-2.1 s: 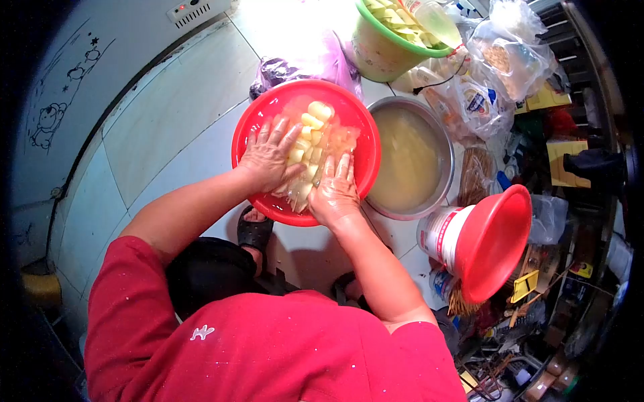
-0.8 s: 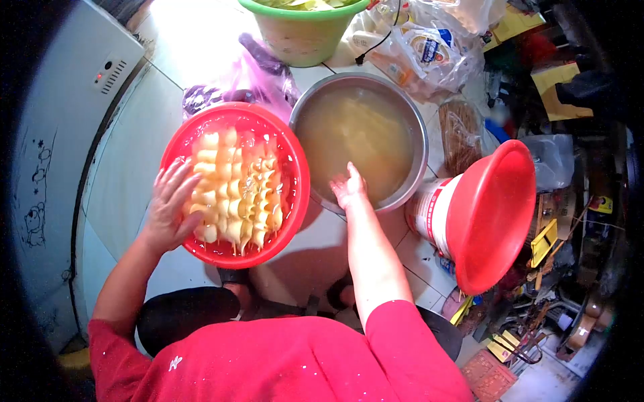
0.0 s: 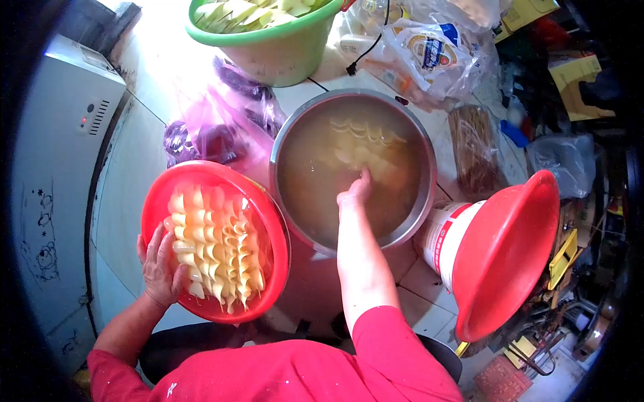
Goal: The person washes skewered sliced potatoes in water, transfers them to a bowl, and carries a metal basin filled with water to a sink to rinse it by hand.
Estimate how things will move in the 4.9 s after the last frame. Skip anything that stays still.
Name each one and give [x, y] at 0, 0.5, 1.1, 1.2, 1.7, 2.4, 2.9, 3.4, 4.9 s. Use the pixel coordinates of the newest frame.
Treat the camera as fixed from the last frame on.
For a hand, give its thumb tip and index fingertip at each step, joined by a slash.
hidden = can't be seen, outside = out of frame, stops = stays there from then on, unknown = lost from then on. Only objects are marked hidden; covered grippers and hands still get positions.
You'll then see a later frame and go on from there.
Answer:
bunch of potato slice skewers: [366, 149] [364, 149] [361, 138] [356, 134] [322, 138] [344, 171] [325, 188] [322, 197] [333, 176]
left hand: [183, 265]/[168, 233] [184, 265]/[169, 233] [184, 265]/[169, 232] [183, 265]/[169, 233] [185, 265]/[169, 232] [182, 265]/[167, 234] [182, 265]/[167, 234] [182, 266]/[167, 237] [320, 168]/[307, 164]
right hand: [366, 164]/[358, 161] [368, 154]/[364, 144] [367, 146]/[363, 133] [362, 144]/[361, 128] [329, 147]/[317, 133] [336, 183]/[339, 172] [315, 197]/[317, 188] [322, 200]/[321, 193] [336, 189]/[329, 170]

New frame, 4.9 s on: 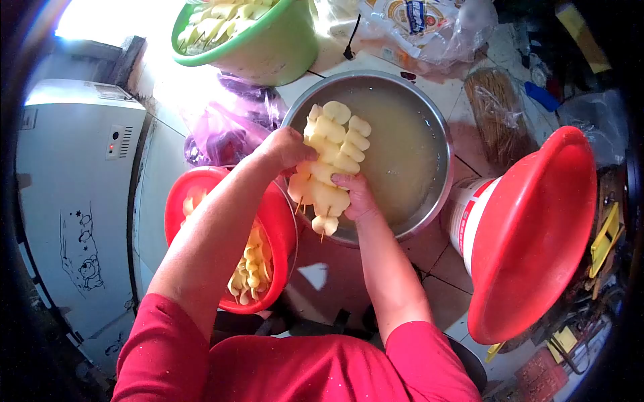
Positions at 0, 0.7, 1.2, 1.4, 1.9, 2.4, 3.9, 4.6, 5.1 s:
bunch of potato slice skewers: [328, 164] [316, 228] [256, 297] [235, 298] [216, 315] [224, 326] [203, 300] [224, 300] [214, 304]
left hand: [315, 158]/[305, 156] [285, 240]/[339, 201] [227, 302]/[257, 265] [194, 311]/[233, 286] [182, 337]/[225, 314] [200, 335]/[243, 293] [183, 352]/[213, 312] [200, 352]/[231, 312] [176, 348]/[213, 315]
right hand: [334, 176]/[329, 158] [325, 276]/[309, 211] [263, 333]/[264, 283] [268, 327]/[269, 272] [257, 352]/[252, 290] [263, 388]/[246, 326] [257, 323]/[269, 303] [271, 314]/[277, 288] [271, 310]/[271, 293]

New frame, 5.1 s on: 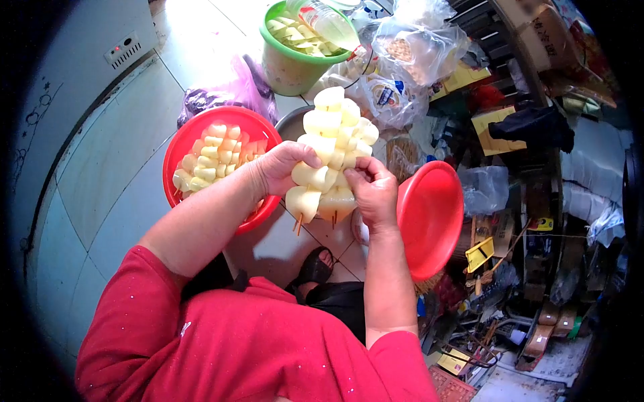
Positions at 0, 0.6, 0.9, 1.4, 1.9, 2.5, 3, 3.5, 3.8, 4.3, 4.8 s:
bunch of potato slice skewers: [330, 155] [330, 158] [337, 181] [339, 188] [340, 183] [339, 156] [344, 152] [341, 158] [318, 166] [227, 174] [229, 174]
left hand: [319, 162]/[350, 149] [334, 173]/[341, 162] [340, 201]/[343, 192] [343, 209]/[348, 200] [342, 204]/[347, 192] [339, 173]/[349, 157] [331, 172]/[350, 152] [338, 170]/[350, 159] [325, 167]/[327, 161] [230, 169]/[231, 165] [225, 170]/[222, 165]
right hand: [347, 169]/[349, 161] [365, 165]/[373, 152] [371, 160]/[388, 136] [369, 159]/[371, 146] [370, 158]/[372, 140] [378, 161]/[395, 144] [355, 168]/[363, 136] [360, 168]/[351, 148] [339, 173]/[318, 161] [238, 192]/[254, 162] [233, 188]/[256, 162]

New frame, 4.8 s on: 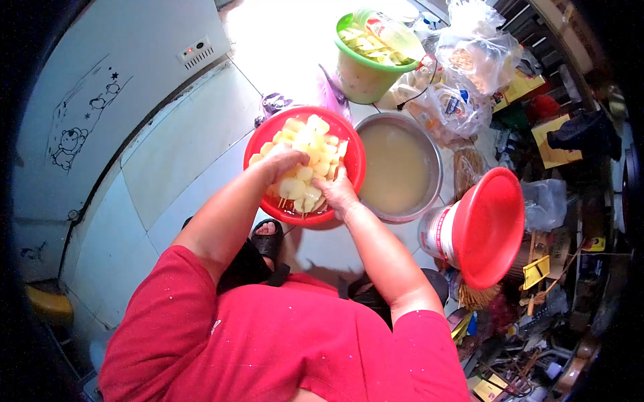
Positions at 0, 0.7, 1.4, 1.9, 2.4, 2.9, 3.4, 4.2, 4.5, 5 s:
left hand: [308, 160]/[303, 158] [313, 166]/[309, 139] [313, 165]/[310, 142] [320, 186]/[309, 145] [321, 188]/[312, 146] [320, 188]/[310, 146] [313, 164]/[305, 134] [305, 164]/[295, 140] [300, 164]/[296, 139] [319, 171]/[312, 145]
right hand: [313, 178]/[336, 158] [307, 198]/[321, 166] [308, 195]/[322, 166] [325, 206]/[332, 201] [319, 203]/[326, 199] [323, 204]/[326, 201] [315, 191]/[321, 184] [301, 194]/[309, 160] [301, 194]/[311, 163] [301, 196]/[314, 167]

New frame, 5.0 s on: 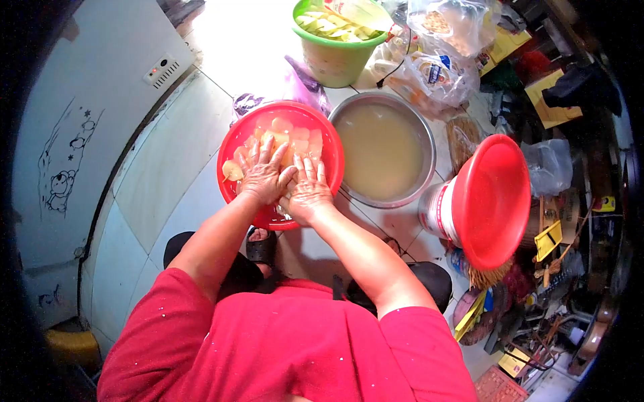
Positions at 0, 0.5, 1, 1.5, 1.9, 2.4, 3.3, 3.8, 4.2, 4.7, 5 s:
red plastic bucket: [281, 165] [281, 165] [281, 165] [282, 175] [285, 178] [275, 160] [272, 156] [220, 138] [182, 80] [194, 11] outside
left hand: [293, 170]/[283, 143] [275, 155]/[267, 132] [244, 120]/[244, 114] [233, 145]/[245, 151] [206, 161]/[201, 161] [75, 152]/[80, 139] unknown
right hand: [279, 200]/[288, 166] [279, 196]/[288, 164] [326, 159]/[339, 139] [345, 148]/[331, 155] [341, 137]/[340, 134] [261, 170]/[271, 160] [234, 177]/[255, 177] [170, 120]/[187, 125] [137, 50]/[150, 56] outside outside

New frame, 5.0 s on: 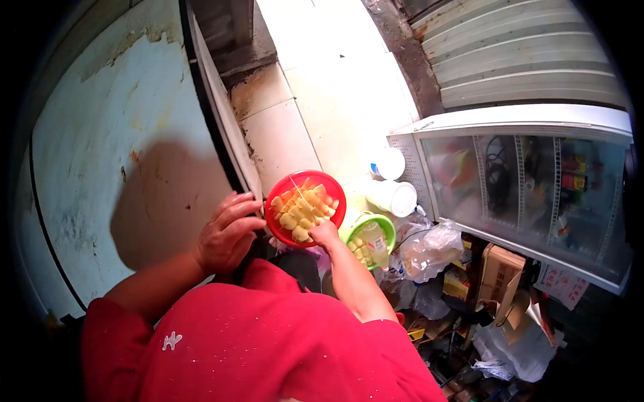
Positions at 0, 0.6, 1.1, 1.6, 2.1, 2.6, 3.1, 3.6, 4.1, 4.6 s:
red plastic bucket: [305, 208] [313, 159] [371, 122] [410, 88] stops
left hand: [249, 234]/[261, 224] [236, 205]/[240, 199] [254, 200]/[254, 197] [290, 72]/[292, 68] [360, 54]/[354, 56] [373, 33]/[369, 35] [365, 11]/[364, 13] [434, 43]/[433, 45] [489, 118]/[492, 113] [404, 82]/[406, 84]
right hand: [311, 226]/[313, 224] [325, 160]/[327, 161] [391, 112]/[390, 116] [435, 81]/[435, 82] [433, 72]/[432, 74] [431, 77]/[429, 80] [414, 92]/[409, 94] [388, 135]/[385, 137] [372, 199]/[370, 198] [350, 225]/[348, 223]

